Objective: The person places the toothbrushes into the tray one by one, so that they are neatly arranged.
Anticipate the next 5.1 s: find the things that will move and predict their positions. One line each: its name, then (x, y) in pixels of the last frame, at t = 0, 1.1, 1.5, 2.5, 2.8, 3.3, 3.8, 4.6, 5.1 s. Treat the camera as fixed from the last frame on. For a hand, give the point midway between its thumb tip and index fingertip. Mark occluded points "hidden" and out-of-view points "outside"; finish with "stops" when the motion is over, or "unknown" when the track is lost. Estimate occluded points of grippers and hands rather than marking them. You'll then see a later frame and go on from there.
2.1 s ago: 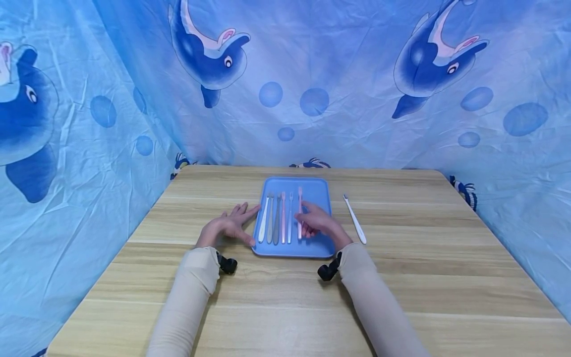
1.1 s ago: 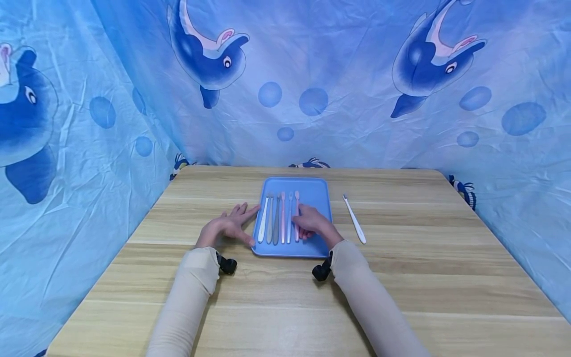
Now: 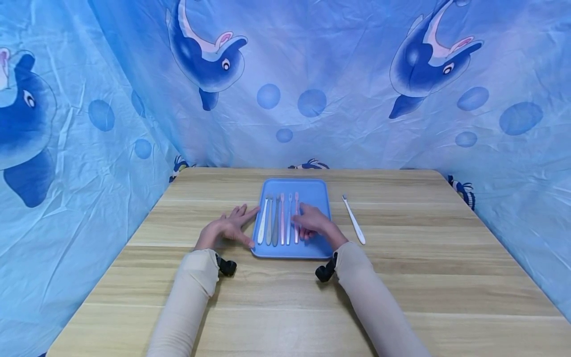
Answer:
right hand: (291, 210) (304, 196) (315, 194) (343, 193) (347, 195) (353, 202) (357, 208) (355, 215) (353, 218)

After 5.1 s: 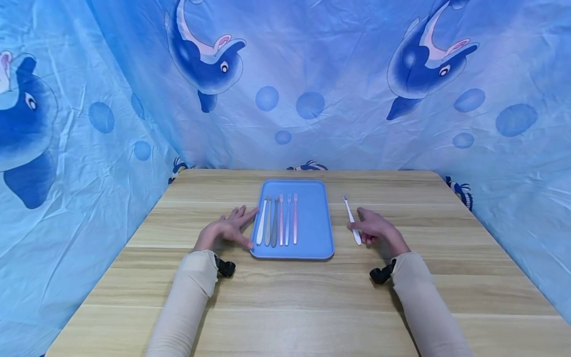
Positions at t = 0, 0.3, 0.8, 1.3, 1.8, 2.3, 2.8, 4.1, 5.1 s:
white toothbrush: (352, 221) (355, 220) (358, 220) (360, 217) (360, 210) (359, 205) (352, 198) (327, 200) (312, 210)
right hand: (351, 217) (351, 217) (349, 222) (353, 222) (353, 209) (352, 200) (346, 194) (320, 195) (306, 206)

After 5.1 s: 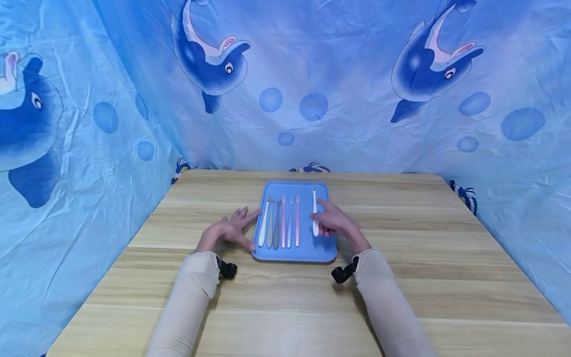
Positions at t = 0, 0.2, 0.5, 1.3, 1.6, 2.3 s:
white toothbrush: (315, 212) (312, 214) (311, 215) (306, 221) stops
right hand: (309, 208) (306, 210) (304, 211) (298, 216) (297, 217) (302, 213)

